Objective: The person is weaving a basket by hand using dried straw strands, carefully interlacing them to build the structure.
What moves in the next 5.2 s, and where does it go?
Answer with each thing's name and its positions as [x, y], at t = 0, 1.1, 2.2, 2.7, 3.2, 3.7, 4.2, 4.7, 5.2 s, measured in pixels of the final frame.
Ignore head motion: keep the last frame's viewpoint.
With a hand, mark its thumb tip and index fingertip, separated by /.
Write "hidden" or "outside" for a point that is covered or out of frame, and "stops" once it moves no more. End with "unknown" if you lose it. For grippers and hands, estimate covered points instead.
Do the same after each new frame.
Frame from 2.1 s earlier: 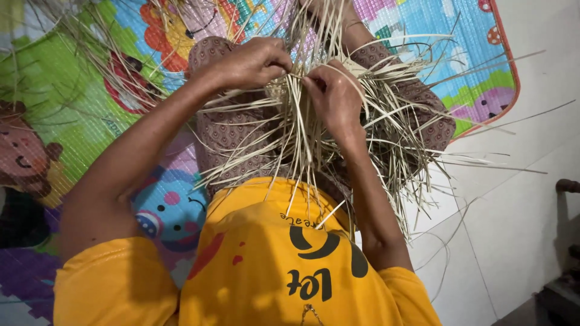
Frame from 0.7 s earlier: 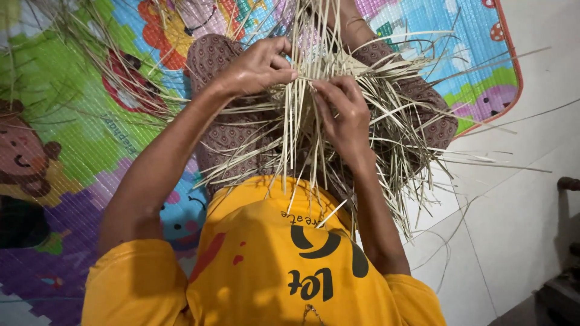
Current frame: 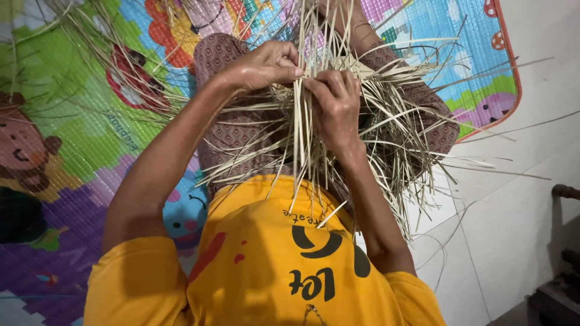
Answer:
left hand: [299, 75]/[296, 68] [296, 78]/[296, 68] [298, 74]/[303, 64] [298, 75]/[296, 77] [299, 68]/[291, 68] [298, 78]/[291, 80] [293, 77]/[289, 79] [297, 82]/[291, 83] [296, 80]/[291, 84]
right hand: [304, 83]/[306, 81] [304, 72]/[310, 64] [306, 76]/[307, 78] [305, 84]/[306, 84] [306, 85]/[306, 81] [302, 81]/[303, 76] [313, 83]/[317, 73] [303, 79]/[298, 71] [306, 79]/[304, 79]

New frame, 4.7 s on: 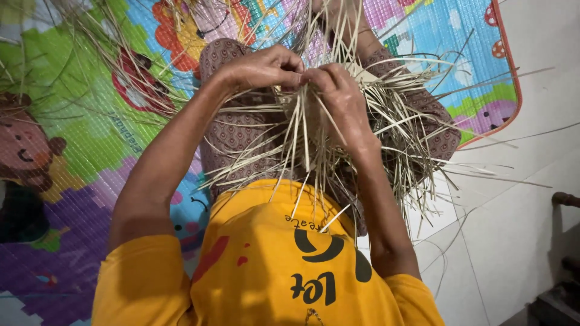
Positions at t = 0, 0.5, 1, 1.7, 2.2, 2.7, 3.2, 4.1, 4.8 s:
left hand: [301, 85]/[296, 87] [301, 83]/[295, 87] [301, 82]/[296, 84] [295, 77]/[294, 81] [294, 83]/[297, 81] [295, 85]/[296, 83] [295, 85]/[294, 84] [290, 82]/[291, 81] [286, 72]/[284, 70]
right hand: [308, 83]/[303, 75] [311, 83]/[309, 83] [310, 96]/[308, 94] [320, 86]/[318, 79] [310, 90]/[308, 83] [299, 80]/[303, 79] [294, 82]/[300, 77] [300, 77]/[304, 77] [302, 79]/[304, 79]

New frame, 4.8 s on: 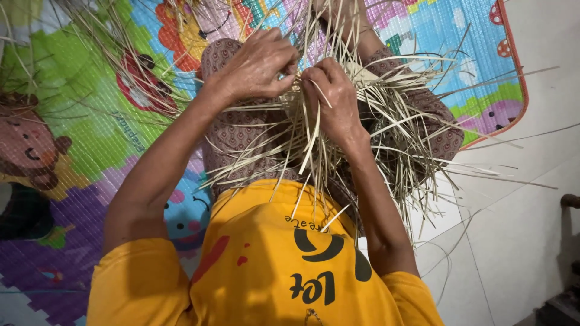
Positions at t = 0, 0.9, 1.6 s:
left hand: [287, 71]/[285, 69] [293, 79]/[295, 78] [296, 82]/[300, 80]

